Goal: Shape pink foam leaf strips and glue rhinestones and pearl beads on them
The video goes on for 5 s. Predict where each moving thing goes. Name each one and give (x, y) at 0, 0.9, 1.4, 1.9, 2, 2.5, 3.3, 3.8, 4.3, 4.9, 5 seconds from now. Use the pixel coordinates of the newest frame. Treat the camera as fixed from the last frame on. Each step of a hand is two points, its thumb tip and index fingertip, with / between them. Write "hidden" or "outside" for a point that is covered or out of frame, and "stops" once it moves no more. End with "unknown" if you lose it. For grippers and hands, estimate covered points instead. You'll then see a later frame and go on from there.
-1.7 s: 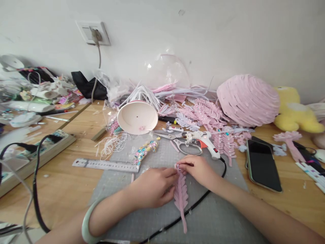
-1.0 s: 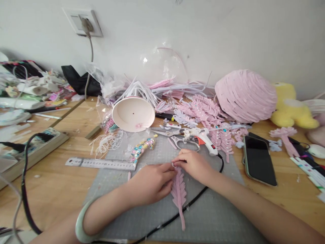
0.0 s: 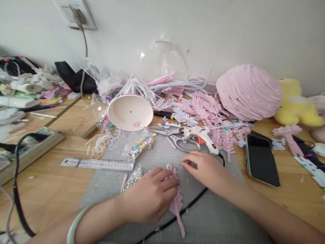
white hot glue gun: (203, 136) (203, 136) (203, 136) (201, 136) (201, 135) (204, 151) (198, 158) (198, 158) (198, 161) (203, 145) (203, 147)
left hand: (173, 199)/(175, 197) (171, 204)/(175, 196) (170, 205)/(177, 195) (174, 211)/(176, 204) (174, 213)/(178, 205) (173, 216)/(177, 207) (173, 215)/(176, 207) (173, 215)/(177, 207) (173, 215)/(177, 207) (175, 183)/(175, 190) (176, 181)/(174, 191)
right hand: (185, 161)/(183, 163) (169, 169)/(170, 173) (175, 164)/(176, 167) (204, 145)/(212, 149) (205, 143)/(212, 147) (204, 166)/(211, 148) (206, 167)/(202, 158) (208, 167)/(202, 160) (209, 170)/(202, 161) (203, 158)/(206, 150) (198, 171)/(195, 164)

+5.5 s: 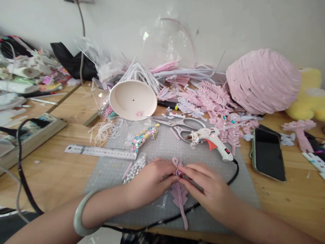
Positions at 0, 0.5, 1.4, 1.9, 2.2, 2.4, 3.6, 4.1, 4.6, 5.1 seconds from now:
pink foam leaf with looped tip: (179, 193) (179, 193) (181, 191) (181, 192) (181, 192) (182, 191) (179, 189) (183, 189) (171, 180) (169, 186)
pink rhinestone: (178, 173) (179, 174) (176, 161) (175, 161) (176, 162) (176, 161) (176, 162) (178, 160) (178, 155) (180, 163)
left hand: (178, 177)/(178, 183) (176, 179)/(177, 185) (178, 184)/(177, 182) (178, 184)/(175, 182) (178, 184)/(174, 183) (178, 184)/(176, 182) (166, 166)/(168, 164) (175, 170)/(173, 167) (184, 171)/(175, 163) (186, 179)/(175, 167)
right hand: (183, 182)/(176, 169) (181, 180)/(175, 172) (179, 164)/(173, 164) (179, 171)/(173, 164) (179, 170)/(172, 169) (184, 169)/(175, 168) (184, 166)/(179, 166) (189, 163)/(184, 166) (189, 165)/(183, 164) (188, 167)/(183, 168)

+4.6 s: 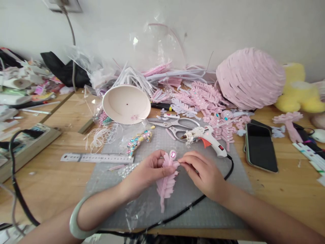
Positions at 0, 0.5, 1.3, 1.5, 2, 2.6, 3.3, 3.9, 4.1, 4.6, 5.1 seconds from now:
pink foam leaf with looped tip: (167, 180) (166, 186) (167, 183) (169, 182) (172, 176) (192, 178) (186, 178) (188, 178) (186, 178) (183, 173) (173, 180)
pink rhinestone: (173, 155) (175, 162) (177, 160) (175, 158) (170, 151) (179, 156) (177, 156) (178, 156) (177, 156) (181, 148) (178, 153)
left hand: (179, 170)/(170, 163) (182, 178)/(171, 167) (181, 171)/(177, 170) (181, 169)/(178, 171) (177, 161)/(173, 165) (174, 164)/(177, 164) (168, 164)/(171, 167) (171, 166)/(173, 167) (170, 165)/(169, 171) (179, 168)/(174, 164) (181, 167)/(176, 168)
right hand: (184, 164)/(178, 164) (183, 166)/(179, 167) (185, 171)/(181, 172) (185, 170)/(184, 175) (174, 174)/(174, 171) (178, 162)/(184, 170) (179, 164)/(178, 173) (179, 163)/(184, 173) (177, 165)/(181, 175) (179, 162)/(180, 170) (180, 162)/(180, 168)

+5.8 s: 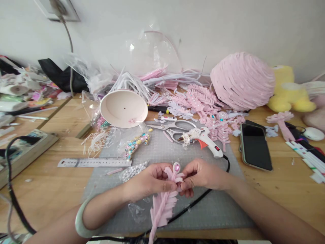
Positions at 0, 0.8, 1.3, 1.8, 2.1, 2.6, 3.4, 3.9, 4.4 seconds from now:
pink foam leaf with looped tip: (166, 199) (170, 189) (169, 182) (177, 187) (181, 179) (183, 189) (179, 177) (180, 173) (182, 176)
pink rhinestone: (177, 167) (170, 158) (167, 155) (170, 158) (177, 152) (178, 158) (175, 149) (177, 146) (173, 149)
left hand: (182, 188)/(183, 185) (180, 175)/(175, 169) (177, 170)/(171, 165) (181, 177)/(176, 168) (174, 166)/(170, 163) (170, 170)/(171, 173) (171, 167)/(169, 172) (170, 165)/(170, 166) (169, 172)/(172, 173)
right hand: (179, 187)/(181, 193) (180, 172)/(176, 174) (181, 173)/(178, 175) (177, 169)/(177, 168) (178, 163)/(179, 166) (174, 172)/(178, 175) (174, 169)/(174, 171) (174, 167)/(176, 173) (174, 171)/(177, 177)

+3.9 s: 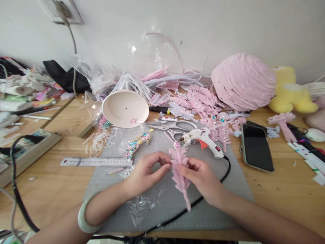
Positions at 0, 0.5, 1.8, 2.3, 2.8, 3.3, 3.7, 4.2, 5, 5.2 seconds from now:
pink foam leaf with looped tip: (180, 173) (182, 176) (181, 171) (177, 171) (180, 167) (178, 165) (180, 164) stops
pink rhinestone: (177, 146) (174, 148) (179, 144) (178, 144) (181, 141) (180, 141) (182, 140) (184, 139) (187, 137) (181, 139)
left hand: (170, 164)/(171, 165) (170, 171)/(173, 173) (172, 171)/(174, 175) (169, 175)/(170, 178) (169, 173)/(175, 172) (169, 172)/(169, 172) (168, 173)/(174, 172) (168, 169)/(165, 173) (169, 176)/(168, 182) (170, 168)/(166, 175)
right hand: (175, 167)/(176, 172) (174, 170)/(178, 176) (178, 166)/(177, 171) (173, 175)/(174, 173) (175, 173)/(177, 169) (173, 175)/(175, 168) (174, 173)/(176, 165) (175, 172)/(176, 165) (174, 174)/(178, 165) (173, 178)/(176, 166)

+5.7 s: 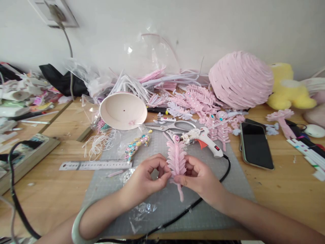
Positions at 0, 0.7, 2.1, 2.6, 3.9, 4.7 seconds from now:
pink foam leaf with looped tip: (177, 163) (174, 169) (165, 166) (164, 165) (168, 172) (169, 181)
pink rhinestone: (176, 138) (172, 145) (159, 141) (157, 142) (167, 144) (171, 151)
left hand: (170, 173)/(168, 177) (173, 176)/(174, 181) (176, 168)/(171, 172) (176, 168)/(170, 170) (179, 173)/(176, 173) (179, 174)/(177, 173)
right hand: (173, 179)/(173, 165) (171, 187)/(170, 171) (178, 176)/(172, 179) (175, 172)/(177, 179) (179, 173)/(178, 177) (177, 171)/(177, 171)

